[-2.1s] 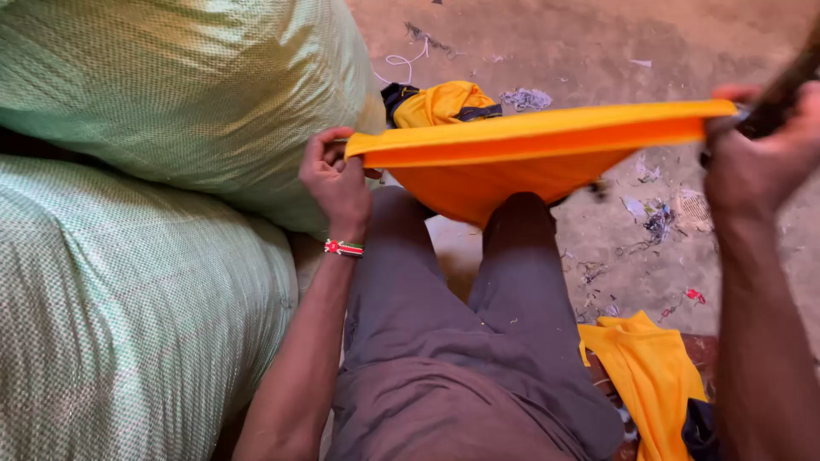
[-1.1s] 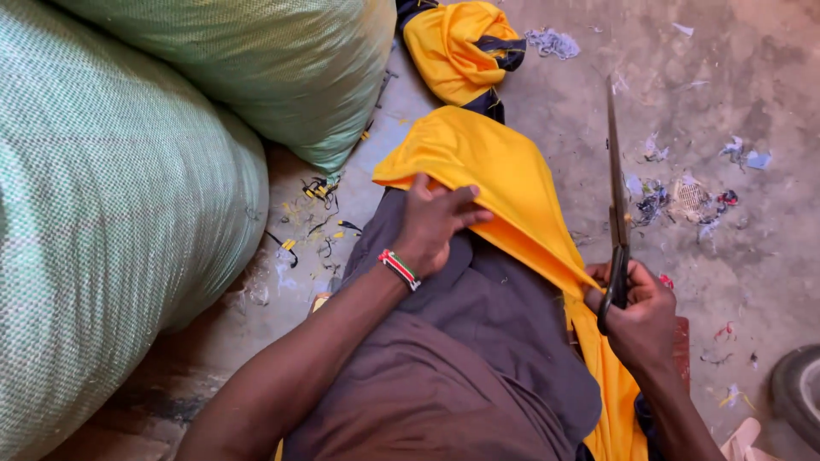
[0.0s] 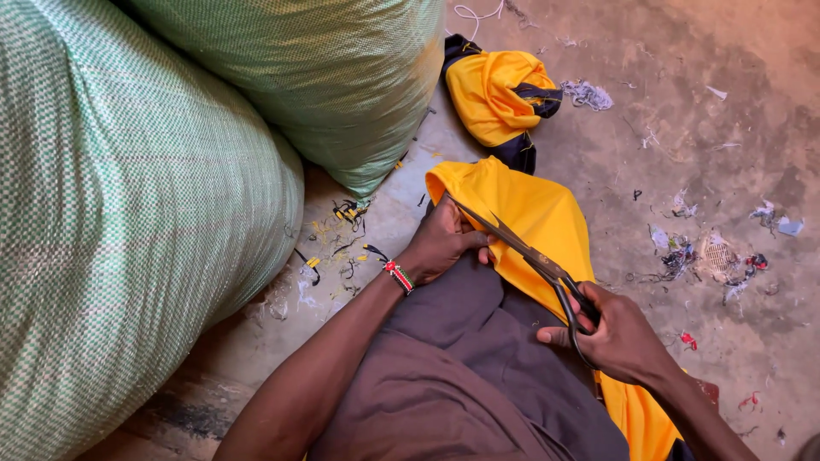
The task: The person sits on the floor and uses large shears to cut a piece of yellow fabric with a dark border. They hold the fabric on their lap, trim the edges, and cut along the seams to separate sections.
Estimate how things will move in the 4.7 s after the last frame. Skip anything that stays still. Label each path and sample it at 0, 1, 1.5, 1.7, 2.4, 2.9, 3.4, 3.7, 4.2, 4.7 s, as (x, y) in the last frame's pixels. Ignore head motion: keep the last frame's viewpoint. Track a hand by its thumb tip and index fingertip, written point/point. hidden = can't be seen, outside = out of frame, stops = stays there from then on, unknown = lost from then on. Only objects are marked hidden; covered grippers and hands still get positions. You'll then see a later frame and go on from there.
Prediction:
large metal shears with black handles: (538, 262) (547, 257) (557, 256) (555, 251) (553, 247) (562, 233) (620, 141) outside outside (567, 215)
yellow garment with dark trim: (532, 224) (529, 224) (535, 229) (536, 223) (538, 223) (530, 227) (549, 244) (611, 203) (641, 196) (519, 234)
left hand: (487, 244)/(487, 202) (486, 206)/(485, 191) (496, 224)/(497, 201) (496, 228)/(501, 205) (503, 229)/(503, 219) (503, 237)/(503, 240) (512, 221)/(504, 172) (512, 196)/(517, 186) (530, 76)/(550, 48) (467, 210)/(478, 198)
right hand: (542, 341)/(581, 328) (541, 333)/(583, 336) (549, 331)/(597, 321) (551, 329)/(599, 315) (557, 321)/(601, 311) (555, 297)/(593, 296) (572, 214)/(594, 211) (751, 199)/(783, 189) (756, 337)/(784, 333) (514, 276)/(549, 255)

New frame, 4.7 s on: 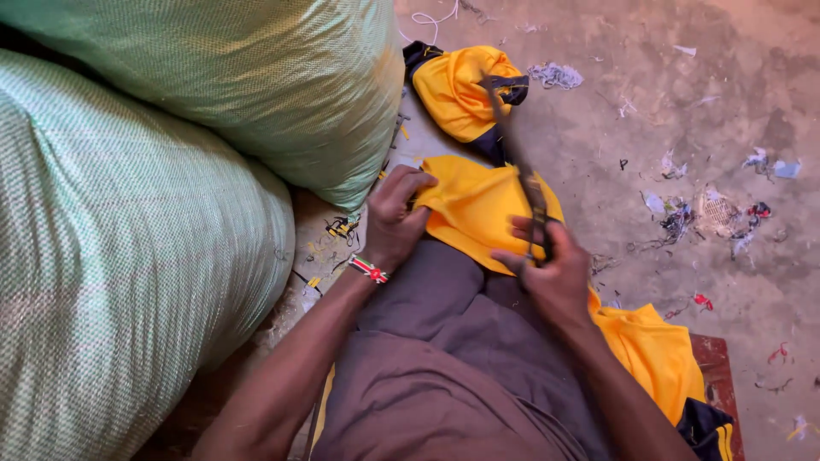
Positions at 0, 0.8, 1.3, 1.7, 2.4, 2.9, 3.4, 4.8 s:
large metal shears with black handles: (528, 186) (445, 157) (583, 143) (476, 133) (473, 138) (472, 137) (472, 139) (487, 193)
yellow garment with dark trim: (484, 211) (501, 214) (483, 220) (485, 227) (469, 223) (470, 224) (466, 224) (474, 220)
left hand: (430, 196)/(437, 182) (406, 196)/(408, 176) (401, 218)/(405, 197) (400, 237)/(405, 225) (405, 195)/(413, 197) (370, 196)/(373, 180) (396, 202)/(404, 212) (386, 201)/(389, 199)
right hand: (487, 253)/(518, 227) (468, 217)/(472, 206) (567, 229)/(571, 212) (487, 196)/(503, 193) (476, 191)/(493, 196) (477, 189)/(493, 195) (479, 194)/(495, 197) (550, 242)/(594, 213)

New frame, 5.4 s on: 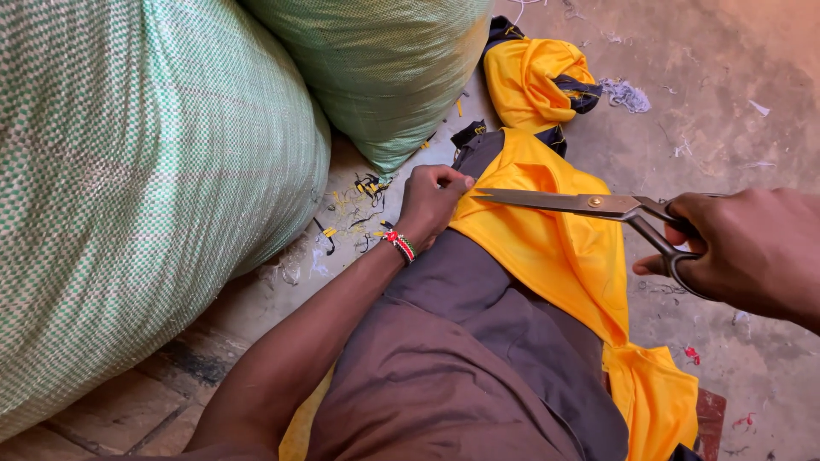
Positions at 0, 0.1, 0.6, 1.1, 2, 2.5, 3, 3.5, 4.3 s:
large metal shears with black handles: (593, 204) (585, 202) (569, 194) (545, 165) (621, 251) (601, 248) (604, 255) (594, 241) (598, 248)
yellow garment with dark trim: (548, 224) (545, 221) (546, 220) (529, 218) (533, 218) (550, 225) (546, 220) (545, 216) (545, 212)
left hand: (467, 183)/(468, 191) (463, 181)/(466, 186) (461, 178)/(461, 185) (485, 220)/(462, 196) (442, 198)/(451, 179) (466, 214)/(471, 215) (460, 225)/(463, 225) (459, 225)/(464, 221) (451, 217)/(455, 219)
right hand: (642, 276)/(709, 254) (635, 272)/(700, 254) (618, 262)/(677, 248) (539, 236)/(570, 220) (614, 309)/(619, 298) (642, 320)/(646, 295) (645, 326)/(701, 323) (648, 310)/(695, 292) (651, 318)/(705, 316)

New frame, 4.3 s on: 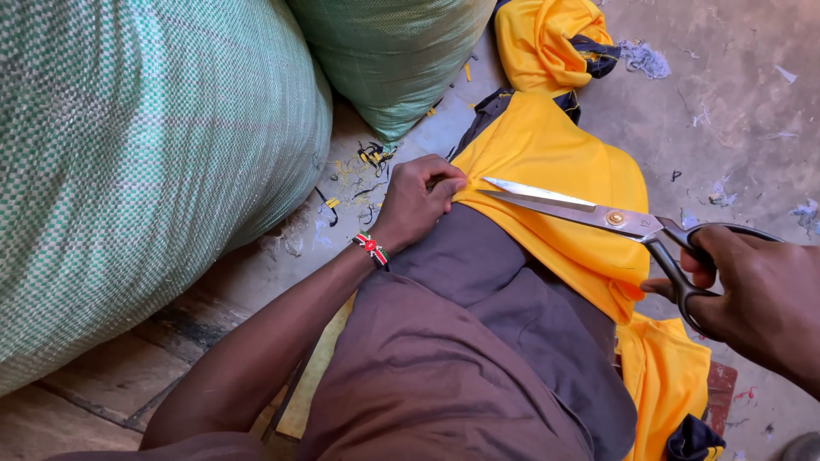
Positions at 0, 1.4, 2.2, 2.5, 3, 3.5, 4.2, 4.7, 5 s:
large metal shears with black handles: (612, 220) (583, 206) (542, 156) (501, 143) (548, 169) (560, 179) (519, 146) (526, 109) (667, 103)
yellow garment with dark trim: (557, 183) (553, 176) (540, 181) (543, 155) (537, 173) (547, 187) (533, 183) (543, 176) (571, 194)
left hand: (458, 185)/(463, 187) (444, 177)/(445, 176) (364, 141)/(357, 150) (463, 173)/(460, 154) (428, 161)/(432, 166) (424, 164)/(425, 166) (414, 181)/(391, 135) (485, 160)/(475, 139) (485, 147)/(497, 128)
right hand: (664, 293)/(723, 291) (665, 286)/(678, 253) (550, 235)/(590, 219) (515, 219)/(546, 203) (580, 240)/(623, 218) (619, 251)/(668, 218) (553, 217)/(593, 195) (531, 177)/(560, 170) (649, 187)/(679, 183)

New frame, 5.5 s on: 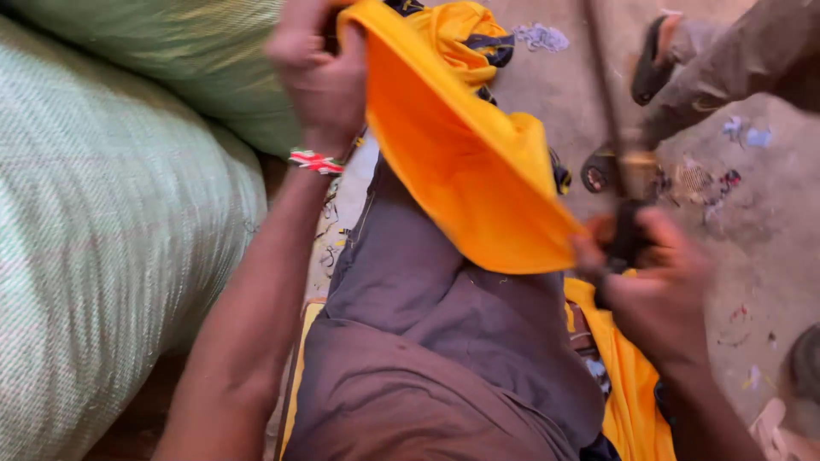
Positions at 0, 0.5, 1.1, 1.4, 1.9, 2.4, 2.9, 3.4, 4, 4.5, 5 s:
large metal shears with black handles: (625, 160) (404, 171) (425, 170) (493, 207) (498, 213) (494, 213) (494, 217) (492, 220) (498, 205) (566, 177) (661, 161)
yellow garment with dark trim: (468, 166) (436, 156) (413, 149) (428, 162) (434, 158) (437, 158) (432, 159) (432, 162) (437, 165) (480, 211) (519, 225)
left hand: (350, 15)/outside (399, 194)/(405, 212) (408, 191)/(398, 166) (418, 194)/(414, 162) (416, 189)/(403, 148) (410, 184)/(397, 138) (421, 193)/(408, 153) (422, 195)/(409, 160) (431, 196)/(415, 160) (416, 190)/(413, 168) (567, 329)/(579, 326)
right hand: (582, 251)/(598, 232) (420, 255)/(435, 242) (438, 254)/(455, 242) (504, 292)/(541, 272) (509, 301)/(552, 283) (499, 297)/(540, 281) (498, 305)/(544, 285) (497, 308)/(545, 287) (504, 291)/(549, 276) (557, 264)/(561, 228) (623, 239)/(643, 225)

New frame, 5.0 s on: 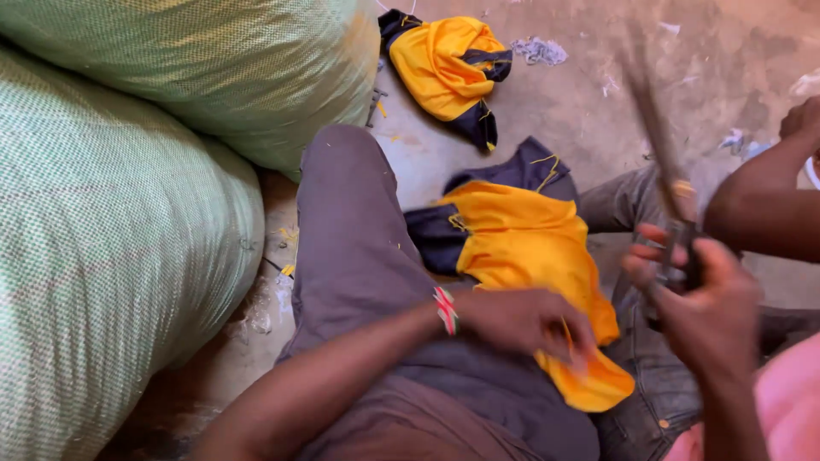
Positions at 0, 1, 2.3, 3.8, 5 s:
large metal shears with black handles: (675, 192) (609, 159) hidden (429, 115) (492, 202)
yellow garment with dark trim: (525, 250) (563, 272) hidden (417, 168) (409, 188)
left hand: (571, 362)/(584, 359) (507, 237)/(494, 245) (313, 199)/(329, 140) (348, 192)/(358, 184) (339, 197)/(341, 199)
right hand: (633, 271)/(655, 257) (596, 221)/(610, 222) unknown

